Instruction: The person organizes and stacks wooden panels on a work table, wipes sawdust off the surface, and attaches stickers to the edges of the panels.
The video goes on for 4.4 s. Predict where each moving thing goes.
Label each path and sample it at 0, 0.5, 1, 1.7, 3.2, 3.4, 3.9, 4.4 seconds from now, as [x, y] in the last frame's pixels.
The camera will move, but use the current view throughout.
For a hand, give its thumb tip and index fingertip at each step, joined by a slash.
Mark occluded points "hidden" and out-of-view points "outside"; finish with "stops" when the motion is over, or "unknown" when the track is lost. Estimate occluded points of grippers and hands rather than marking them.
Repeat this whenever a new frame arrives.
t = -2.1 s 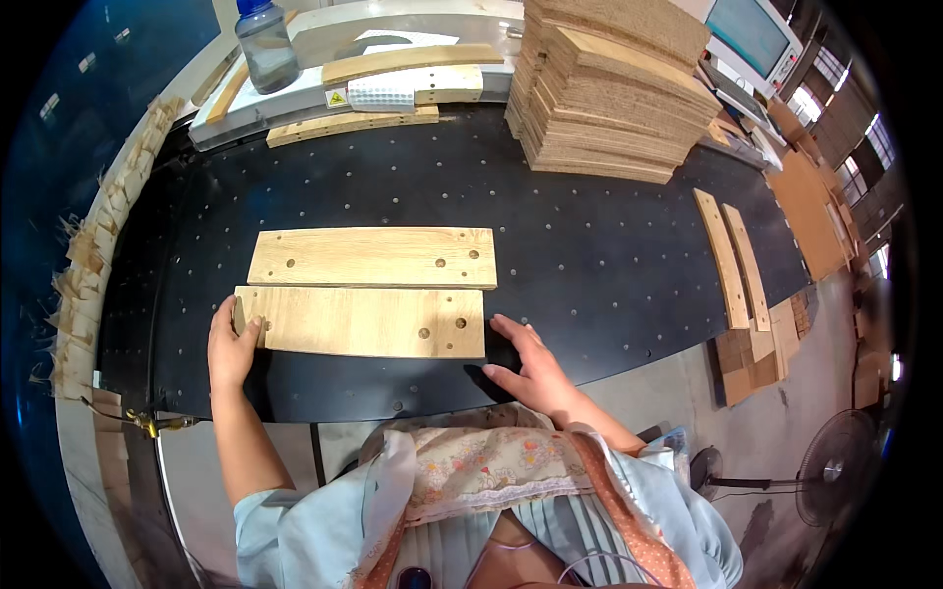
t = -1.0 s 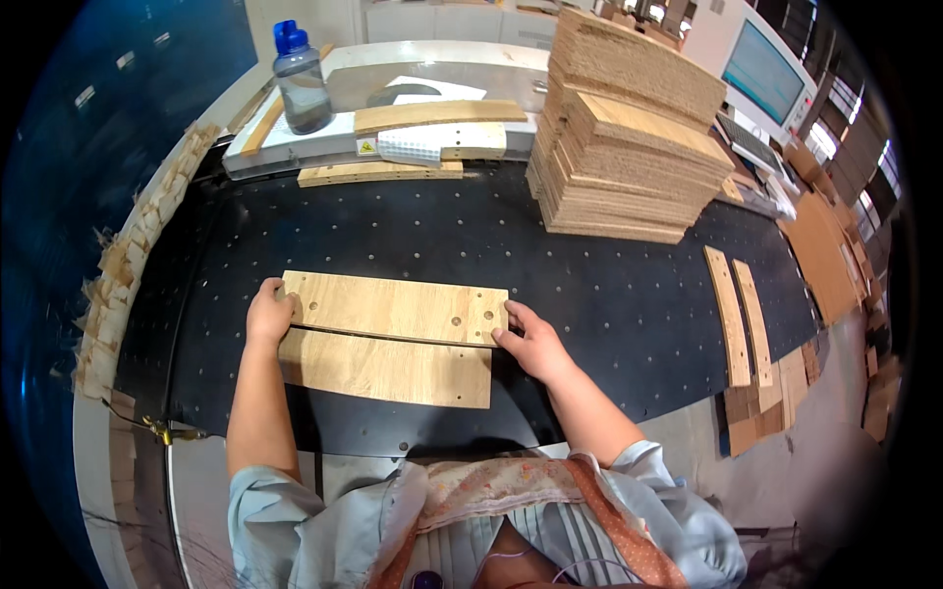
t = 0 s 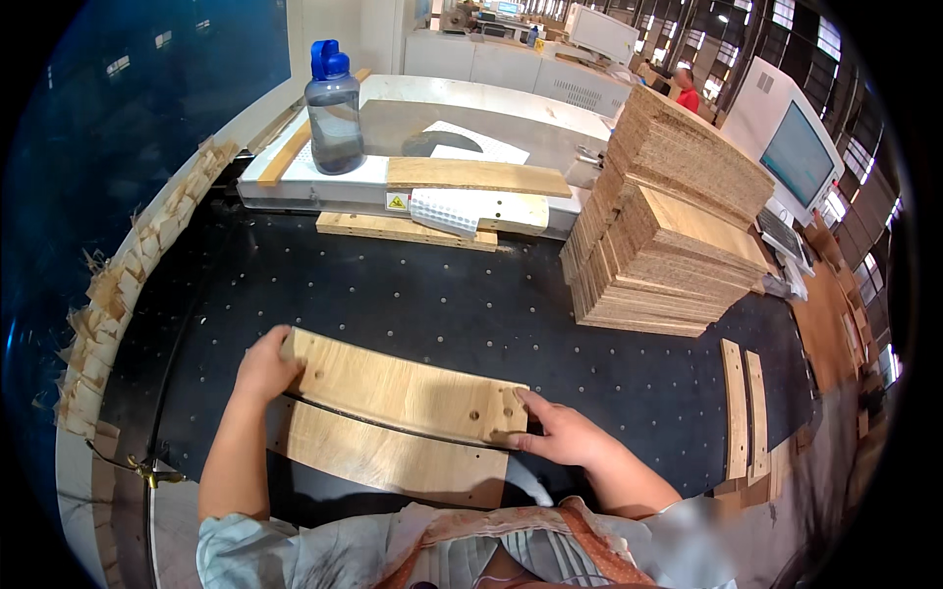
drilled wooden panel: [401, 392] [433, 408] stops
drilled wooden panel: [405, 228] [405, 228] [409, 263] [405, 337] stops
pair of plain wooden panels: [704, 228] [704, 228] [704, 228] [704, 228] [431, 273] [387, 281] [347, 313] [345, 319]
left hand: [302, 363]/[291, 334] [336, 259]/[310, 237] [300, 269]/[296, 274] [589, 255]/[582, 209] [429, 396]/[446, 314] [377, 391]/[402, 322] [222, 373]/[328, 333] [222, 375]/[323, 323]
right hand: [513, 440]/[521, 394] [494, 267]/[503, 253] [495, 316]/[494, 294] [743, 295]/[755, 290] [472, 311]/[518, 227] [356, 350]/[429, 258] [417, 368]/[377, 307] [389, 368]/[377, 289]

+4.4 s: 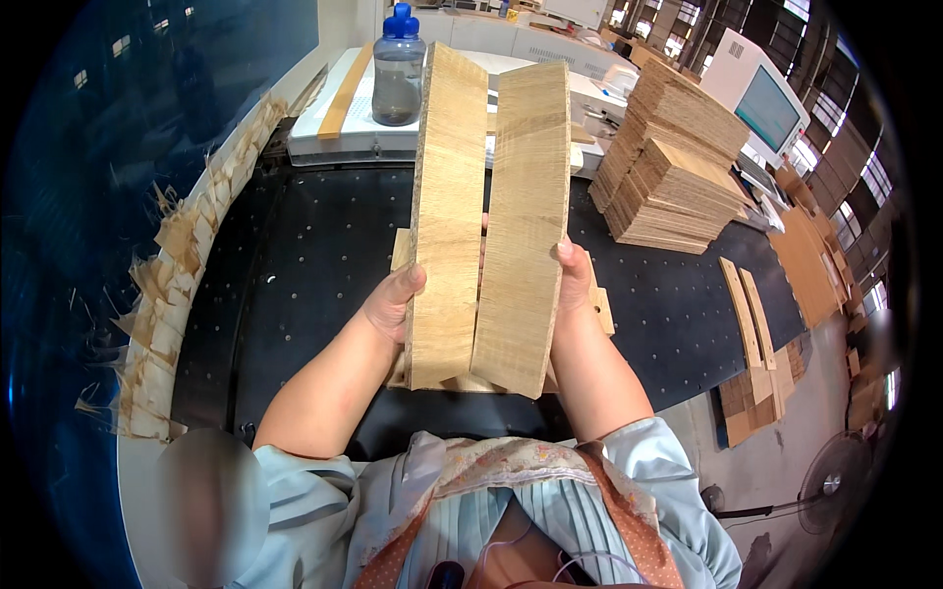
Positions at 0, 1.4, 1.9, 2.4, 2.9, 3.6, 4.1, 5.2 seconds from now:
pair of plain wooden panels: [486, 228] [545, 157] [373, 181] [338, 167] [332, 161] [348, 168] [360, 164] [459, 173]
left hand: [427, 272]/[480, 228] [457, 258]/[448, 166] [336, 235]/[350, 191] [357, 188]/[357, 189] [356, 179]/[339, 183] [333, 164]/[335, 167] [332, 155]/[338, 159] [377, 185]/[382, 177]
right hand: [561, 247]/[511, 201] [570, 268]/[589, 209] [648, 394]/[659, 383] [653, 394]/[659, 387] [653, 395]/[659, 388] [640, 389]/[647, 382] stops

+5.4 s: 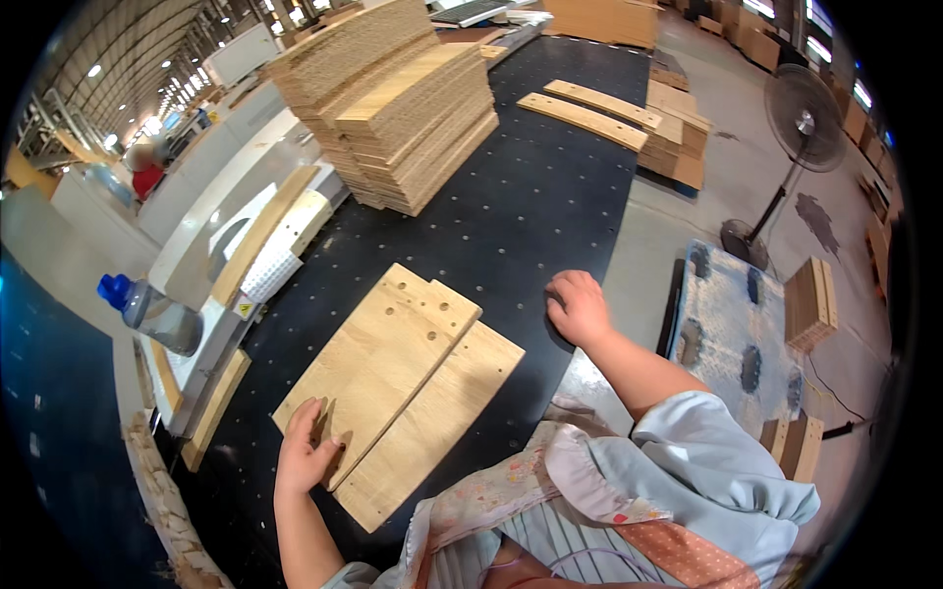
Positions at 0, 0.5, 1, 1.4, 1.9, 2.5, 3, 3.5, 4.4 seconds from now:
drilled wooden panel: [398, 386] [398, 386] [398, 386] [398, 386] [393, 388] [394, 377] [398, 363] [402, 378] [394, 387]
left hand: [335, 442]/[318, 404] [376, 453]/[358, 410] [376, 454]/[349, 406] [345, 494]/[294, 468] [337, 483]/[309, 471] [338, 481]/[312, 471] [323, 470]/[307, 463] [331, 477]/[303, 477] [335, 501]/[308, 494]
right hand: [553, 301]/[553, 291] [555, 304]/[552, 294] [560, 302]/[558, 291] [524, 304]/[514, 286] [471, 308]/[454, 307] [464, 298]/[453, 293] [460, 285]/[447, 273] [489, 287]/[474, 278] [471, 288]/[448, 276]

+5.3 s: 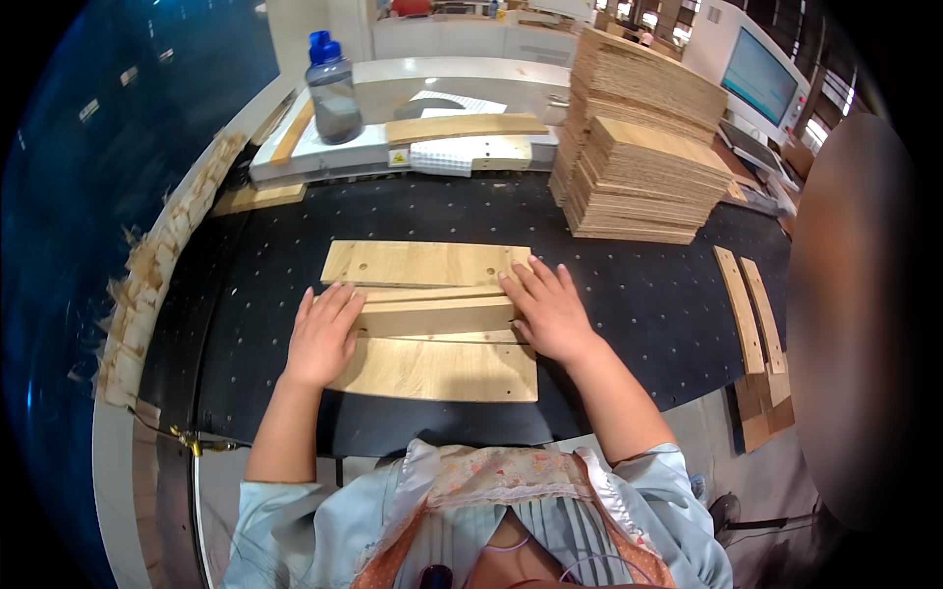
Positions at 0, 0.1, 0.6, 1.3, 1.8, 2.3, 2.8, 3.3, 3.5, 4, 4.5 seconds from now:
drilled wooden panel: [436, 314] [436, 315] [432, 329] [434, 327] [447, 317] [442, 315] [438, 165] [476, 191] [491, 190] [434, 348] [432, 364]
drilled wooden panel: [436, 296] [434, 293] [429, 303] [433, 307] [449, 293] [446, 287] [478, 130] [501, 52] [505, 61] [439, 321] [429, 343]
left hand: [349, 332]/[359, 296] [350, 332]/[363, 291] [338, 331]/[345, 322] [345, 333]/[352, 324] [388, 322]/[386, 308] [388, 324]/[388, 307] [389, 200]/[378, 158] [480, 258]/[459, 220] [471, 263]/[442, 219] [409, 367]/[432, 304] [413, 379]/[421, 361]
right hand: [523, 320]/[505, 278] [525, 323]/[505, 280] [530, 332]/[526, 319] [529, 332]/[522, 317] [512, 324]/[509, 311] [505, 323]/[500, 305] [510, 275]/[513, 259] [489, 289]/[486, 266] [497, 281]/[496, 260] [485, 345]/[490, 336] [480, 287]/[470, 244]

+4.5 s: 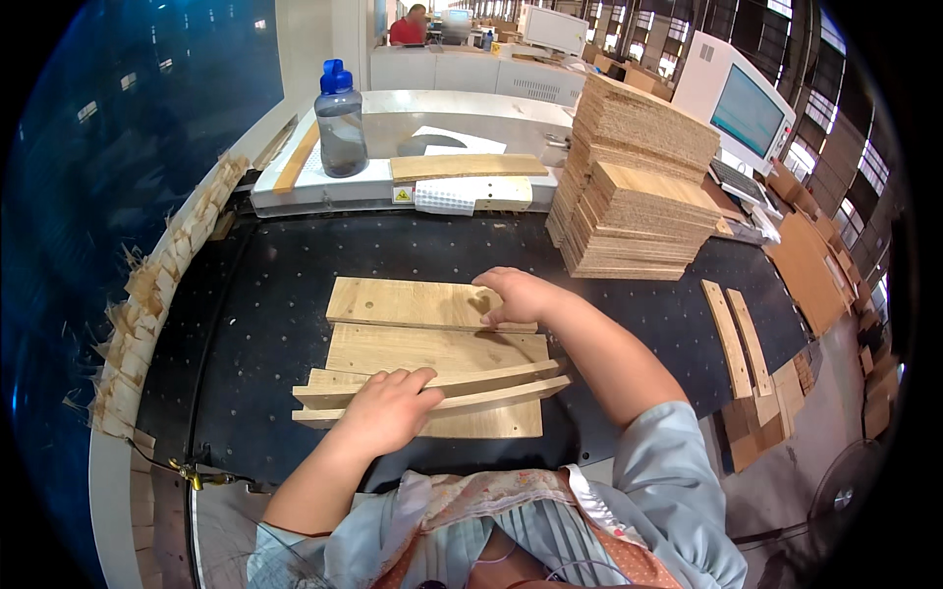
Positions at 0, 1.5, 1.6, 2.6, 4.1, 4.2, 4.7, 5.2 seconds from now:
drilled wooden panel: [439, 402] [400, 417] [402, 417] [430, 412] [552, 416] [574, 409] [566, 412] [742, 264]
drilled wooden panel: [439, 383] [439, 390] [439, 390] [443, 391] [477, 392] [490, 385] [492, 385] hidden
drilled wooden panel: [427, 303] [396, 303] [377, 341] [432, 377] [549, 391] [567, 386] [559, 386] hidden
left hand: [423, 418]/[432, 400] [426, 410]/[426, 410] [424, 412]/[424, 412] [418, 423]/[425, 406] [407, 421]/[416, 380] [417, 415]/[430, 372] [433, 413]/[434, 373] [620, 303]/[606, 253]
right hand: [485, 327]/[475, 285] [476, 300]/[475, 290] [471, 329]/[474, 314] [504, 406]/[484, 375] [549, 414]/[558, 376] [560, 409]/[571, 370] [548, 414]/[564, 374] [648, 324]/[639, 281]

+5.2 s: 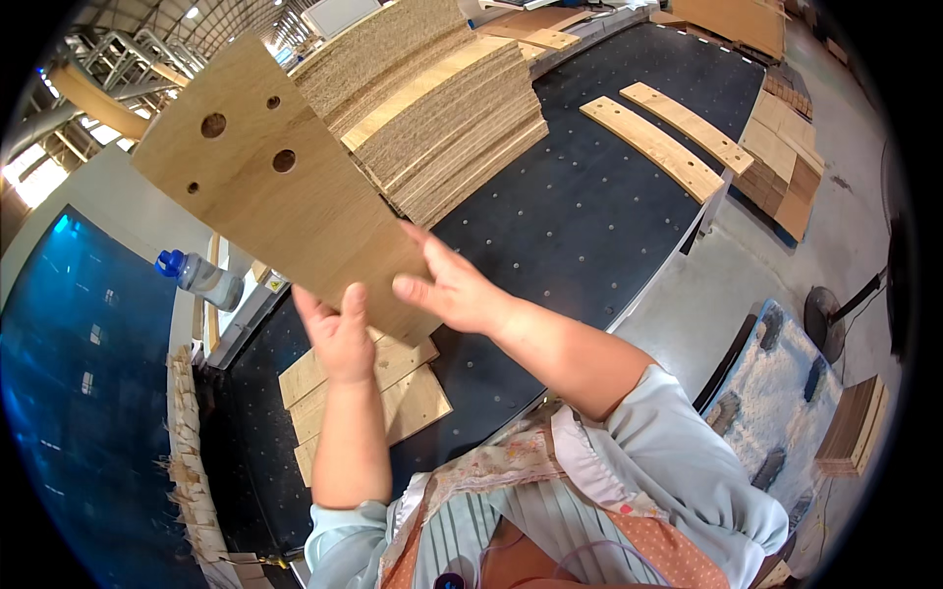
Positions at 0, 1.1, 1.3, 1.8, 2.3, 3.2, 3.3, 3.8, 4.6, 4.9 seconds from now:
drilled wooden panel: [302, 206] [442, 209] [516, 206] [552, 205] [603, 180] [640, 129] stops
plain wooden panel: [386, 368] [386, 368] [386, 368] [386, 368] [386, 368] [386, 368] [386, 368] [386, 368] [361, 414] [372, 409]
left hand: [355, 290]/[319, 260] [465, 255]/[463, 243] [524, 245]/[521, 242] [572, 235]/[569, 241] [638, 236]/[628, 231] [584, 370]/[603, 308] [588, 369]/[604, 306] [510, 353]/[515, 330] [302, 459]/[290, 449] [313, 461]/[300, 450]
right hand: [402, 280]/[404, 226] [511, 273]/[520, 247] [561, 259]/[565, 251] [594, 319]/[603, 234] [649, 275]/[662, 205] [678, 184]/[679, 137] [677, 184]/[682, 136] [499, 324]/[476, 293] [429, 391]/[423, 346] [435, 391]/[436, 349]

